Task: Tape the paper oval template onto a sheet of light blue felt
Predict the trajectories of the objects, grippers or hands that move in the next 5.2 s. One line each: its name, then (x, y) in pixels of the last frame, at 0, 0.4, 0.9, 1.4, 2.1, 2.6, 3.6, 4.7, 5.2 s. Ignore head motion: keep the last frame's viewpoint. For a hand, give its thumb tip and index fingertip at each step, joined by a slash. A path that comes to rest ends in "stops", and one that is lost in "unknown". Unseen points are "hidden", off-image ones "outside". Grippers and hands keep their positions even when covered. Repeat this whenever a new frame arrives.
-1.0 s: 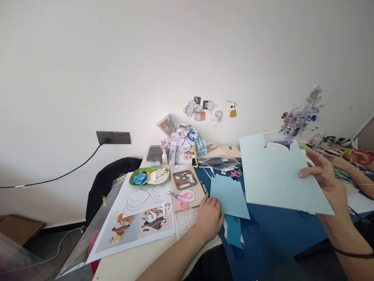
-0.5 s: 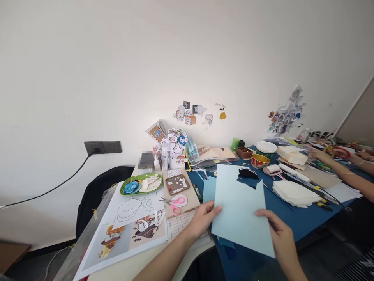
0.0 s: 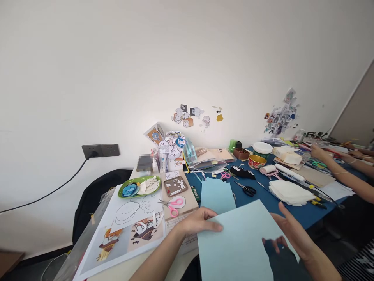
pale blue felt sheet with a cut-out hole: (243, 248) (240, 249) (225, 201) (216, 191) (220, 189) (227, 186) (217, 176) (207, 164) (212, 163)
blue and white striped pouch: (189, 153) (189, 153) (189, 153) (189, 152) (225, 146) stops
small pinkish clear packet: hidden (202, 150) (202, 150) (202, 150) (202, 150) (202, 150) (202, 150) (203, 150) (209, 163)
left hand: (223, 230)/(222, 229) (228, 235)/(223, 233) (214, 151)/(208, 153) (193, 146)/(190, 144) (234, 136)/(231, 134) unknown
right hand: (276, 201)/(255, 217) (266, 240)/(252, 242) (229, 189)/(222, 190) (223, 185)/(218, 187) (224, 185)/(222, 189) (225, 188)/(225, 191) (221, 170)/(218, 171) (213, 167)/(211, 163) (215, 168)/(217, 164)

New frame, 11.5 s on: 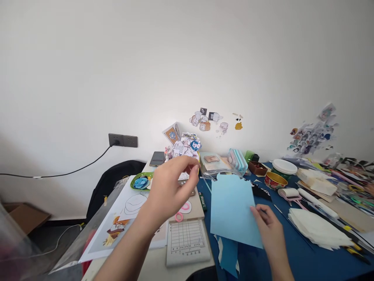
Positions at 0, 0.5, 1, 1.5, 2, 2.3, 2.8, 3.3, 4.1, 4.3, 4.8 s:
light blue felt sheet with a jagged edge: (234, 209) (194, 149) (167, 135) (164, 136) (144, 129) (67, 110) outside outside outside outside outside
left hand: (196, 169)/(200, 174) (189, 153)/(185, 153) (169, 145)/(163, 151) (166, 146)/(161, 151) (149, 143)/(144, 145) (96, 140)/(82, 136) (24, 146)/(6, 141) (36, 144)/(24, 141) (46, 143)/(37, 145) (42, 145)/(33, 147) (42, 147)/(33, 146)
right hand: (251, 204)/(253, 210) (216, 179)/(209, 185) (181, 211)/(184, 204) (174, 221)/(178, 214) (177, 216)/(180, 210) (162, 206)/(163, 207) (137, 209)/(141, 203) (144, 202)/(143, 199) (144, 203)/(140, 204) (144, 202)/(141, 203) (144, 202)/(142, 200)

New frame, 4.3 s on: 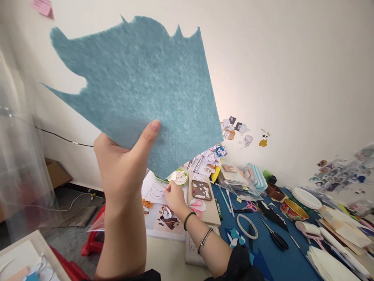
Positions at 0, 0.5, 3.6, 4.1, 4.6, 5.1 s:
light blue felt sheet with a jagged edge: (143, 92) (139, 91) (249, 226) stops
white paper oval template: (158, 190) (158, 190) hidden hidden hidden (149, 196)
left hand: (159, 124)/(151, 124) (155, 126)/(150, 123) (165, 179)/(167, 182) (169, 183)/(169, 179) unknown
right hand: (168, 191)/(165, 191) (168, 191)/(166, 189) (160, 194)/(164, 188) unknown

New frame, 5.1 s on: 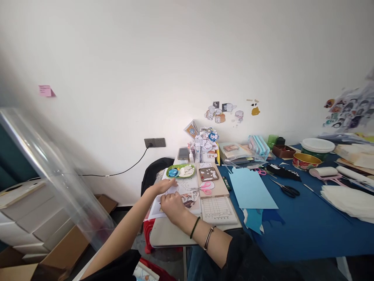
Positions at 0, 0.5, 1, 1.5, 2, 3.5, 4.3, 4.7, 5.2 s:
light blue felt sheet with a jagged edge: (251, 188) (251, 188) (251, 188) (255, 176) (322, 169) (236, 130) (215, 147) (222, 155) (217, 160)
white paper oval template: (168, 192) (260, 189) (281, 180) (278, 167) hidden (278, 111) (232, 134) (223, 139) (219, 143)
bunch of blue felt scraps: (254, 220) (254, 220) (254, 220) (250, 202) (244, 190) stops
left hand: (177, 186)/(177, 184) (175, 190)/(174, 184) (198, 209)/(199, 206) (269, 235)/(268, 214) (262, 211)/(261, 202) (228, 161)/(236, 154) (204, 139)/(205, 137) (219, 142)/(219, 145) (217, 143)/(216, 149)
right hand: (163, 203)/(164, 200) (265, 205)/(262, 198) (273, 195)/(283, 187) (270, 178)/(274, 172) (310, 176)/(304, 175) (251, 132)/(270, 119) (230, 137)/(234, 137) (219, 145)/(224, 139) (226, 139)/(224, 135)

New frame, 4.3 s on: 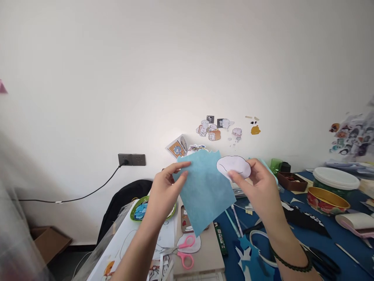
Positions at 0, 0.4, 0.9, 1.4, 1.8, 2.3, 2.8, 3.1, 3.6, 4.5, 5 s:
light blue felt sheet with a jagged edge: (205, 187) (216, 213) (206, 222) (195, 240) (200, 242) (209, 192) (207, 195) (211, 192) (218, 202) (213, 208) (209, 174)
white paper oval template: (234, 167) (218, 174) (213, 180) (221, 203) (228, 199) (255, 172) (254, 176) (236, 186) (222, 183) (229, 174) (267, 148)
left hand: (188, 172)/(191, 167) (212, 180)/(212, 185) (208, 181)/(206, 189) (213, 209)/(214, 211) (209, 202)/(216, 197) (190, 173)/(190, 161) (190, 173)/(190, 161) (196, 175)/(196, 161) (212, 185)/(207, 162) (203, 173)/(205, 172) (180, 166)/(179, 166)
right hand: (231, 172)/(237, 172) (212, 184)/(221, 174) (224, 177)/(221, 166) (219, 206)/(216, 206) (222, 195)/(228, 204) (252, 163)/(245, 167) (253, 170)/(246, 171) (231, 177)/(229, 183) (216, 174)/(214, 176) (227, 169)/(225, 170) (240, 162)/(261, 142)

